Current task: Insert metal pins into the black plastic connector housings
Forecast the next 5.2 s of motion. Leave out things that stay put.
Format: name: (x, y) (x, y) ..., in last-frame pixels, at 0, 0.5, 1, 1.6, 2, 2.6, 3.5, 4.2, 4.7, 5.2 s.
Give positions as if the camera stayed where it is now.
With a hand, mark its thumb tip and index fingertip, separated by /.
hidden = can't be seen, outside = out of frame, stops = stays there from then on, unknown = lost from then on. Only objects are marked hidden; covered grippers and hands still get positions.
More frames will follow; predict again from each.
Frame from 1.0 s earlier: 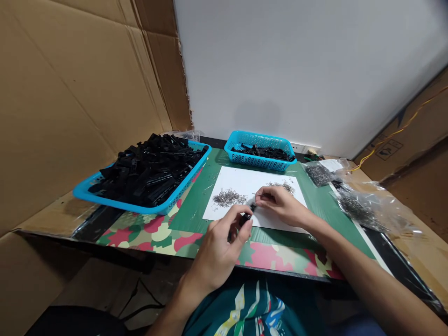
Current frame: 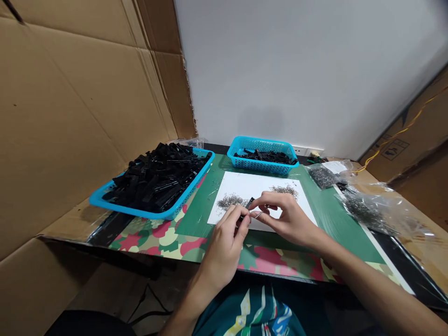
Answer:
black plastic connector housing: (246, 210) (250, 210) (251, 206) (253, 212) (256, 216) (250, 215) (256, 212) (252, 221) (248, 224) (248, 225)
thin metal pick tool: (257, 216) (264, 225) (285, 225) (275, 263) (281, 268) (277, 274) (274, 231) (265, 210) (259, 197) (258, 203)
left hand: (248, 214)/(250, 225) (252, 222)/(256, 228) (248, 219)/(245, 196) (250, 231)/(250, 204) (252, 233)/(256, 206) (252, 236)/(250, 209) (250, 220)/(255, 206) (253, 225)/(255, 219) (253, 226)/(255, 222) (251, 226)/(255, 224)
right hand: (253, 212)/(247, 213) (263, 221)/(260, 227) (267, 208)/(268, 219) (257, 233)/(266, 253) (261, 235)/(271, 254) (263, 241)/(257, 247) (264, 213)/(258, 217) (262, 208)/(253, 211) (251, 206)/(255, 206) (247, 214)/(253, 219)

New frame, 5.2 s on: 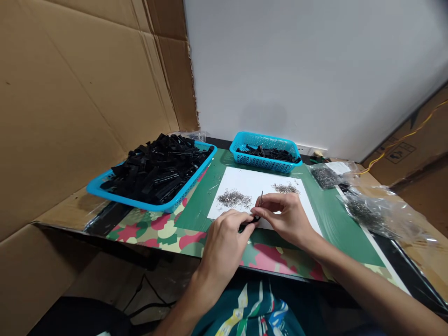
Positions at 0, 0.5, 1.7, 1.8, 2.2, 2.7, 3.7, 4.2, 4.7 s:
black plastic connector housing: (249, 221) (250, 204) (253, 205) (251, 204) (252, 195) (258, 194) (259, 213) stops
thin metal pick tool: (261, 200) hidden hidden hidden hidden (272, 200) hidden hidden hidden
left hand: (252, 223)/(256, 221) (249, 207)/(244, 207) (254, 212)/(254, 211) (253, 212)/(256, 207) (257, 206)/(260, 203) (262, 202)/(262, 208) (264, 218)/(265, 211) (267, 219)/(269, 219) (267, 219)/(268, 226)
right hand: (249, 210)/(255, 216) (302, 180)/(298, 186) (296, 186)/(297, 191) (296, 183)/(297, 188) (281, 192)/(282, 196) (266, 203)/(265, 207) (269, 204)/(273, 210) (266, 204)/(271, 210) (266, 206)/(268, 213)

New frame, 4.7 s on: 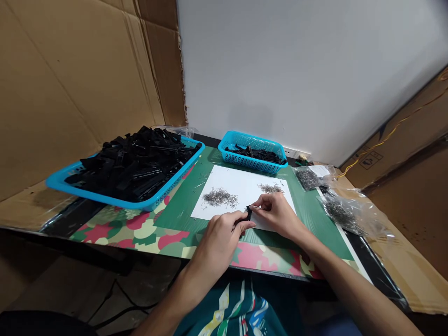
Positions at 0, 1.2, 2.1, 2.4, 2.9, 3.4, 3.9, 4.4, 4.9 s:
black plastic connector housing: hidden hidden hidden hidden (117, 152) (207, 193) (217, 199) (223, 196) (219, 193)
thin metal pick tool: hidden (261, 189) (297, 150) (285, 151) (245, 191) (239, 188) (242, 185) (239, 200) (236, 203)
left hand: (252, 220)/(252, 227) (250, 220)/(250, 229) (169, 172)/(172, 169) (153, 182)/(143, 182) (133, 149)/(138, 150) (211, 188)/(210, 179) (216, 193)/(217, 194) (234, 202)/(234, 211) (231, 199)/(231, 207)
right hand: (251, 207)/(253, 215) (252, 197)/(254, 205) (269, 156)/(269, 159) (272, 152)/(276, 147) (242, 193)/(240, 196) (237, 193)/(235, 196) (242, 190)/(241, 194) (236, 203)/(237, 206) (234, 203)/(232, 204)

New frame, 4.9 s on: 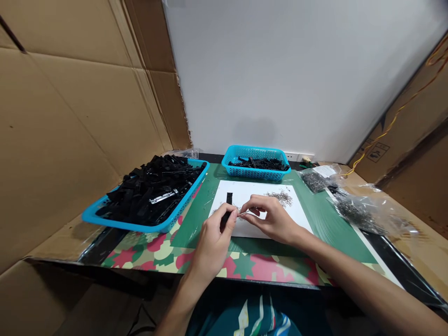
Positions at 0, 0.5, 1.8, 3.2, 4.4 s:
black plastic connector housing: (227, 207) (222, 203) (241, 213) (244, 215) (228, 218)
thin metal pick tool: (244, 215) (254, 218) (253, 242) hidden (253, 223)
left hand: (239, 211)/(240, 219) (226, 210)/(218, 190) (241, 224)/(243, 209) (236, 221)/(246, 229) (239, 220)/(240, 227)
right hand: (242, 216)/(240, 216) (251, 215)/(249, 221) (248, 226)/(252, 237) (253, 228)/(244, 231) (243, 223)/(240, 223)

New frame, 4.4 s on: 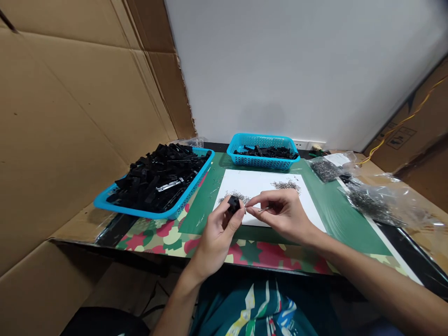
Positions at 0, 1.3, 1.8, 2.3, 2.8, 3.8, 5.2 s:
black plastic connector housing: (233, 205) (246, 203) (248, 207) (250, 212) (258, 215) (250, 219) (255, 207)
thin metal pick tool: (258, 211) (251, 233) (256, 224) (262, 210) (261, 205) (259, 193) hidden
left hand: (244, 208)/(245, 215) (241, 208)/(249, 198) (240, 204)/(248, 191) (251, 214)/(248, 210) (254, 219)/(255, 216) (254, 221)/(257, 215) (251, 216)/(256, 213)
right hand: (248, 210)/(245, 211) (251, 218)/(253, 230) (258, 209)/(250, 216) (262, 210)/(257, 214) (264, 195)/(261, 198) (254, 204)/(257, 215) (294, 193)/(294, 195)

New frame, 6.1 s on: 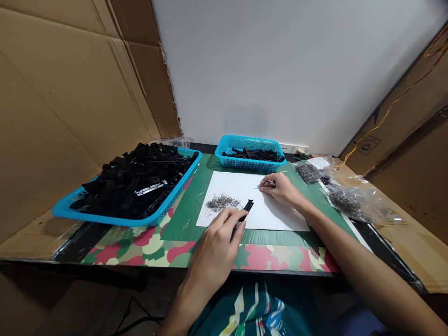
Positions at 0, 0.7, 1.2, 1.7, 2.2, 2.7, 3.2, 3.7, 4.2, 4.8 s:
black plastic connector housing: (244, 211) (243, 208) (243, 209) (232, 201) (235, 206) (232, 206) (238, 207) (243, 219) stops
thin metal pick tool: hidden hidden hidden (250, 203) (251, 217) (251, 232) (259, 199) hidden hidden hidden
left hand: (242, 222)/(251, 213) (239, 220)/(247, 212) (240, 220)/(248, 212) (237, 216)/(243, 212) (237, 214)/(240, 222) (233, 211)/(237, 221) (239, 215)/(237, 203) (246, 225)/(251, 220) (242, 226)/(251, 220) (240, 224)/(248, 220)
right hand: (261, 188)/(260, 189) (262, 189)/(263, 190) (264, 184)/(266, 187) (249, 209)/(252, 204) (240, 215)/(244, 212) (246, 216)/(240, 221) (252, 204)/(256, 206) (254, 212)/(256, 215) (252, 212)/(253, 216) (258, 209)/(256, 214)

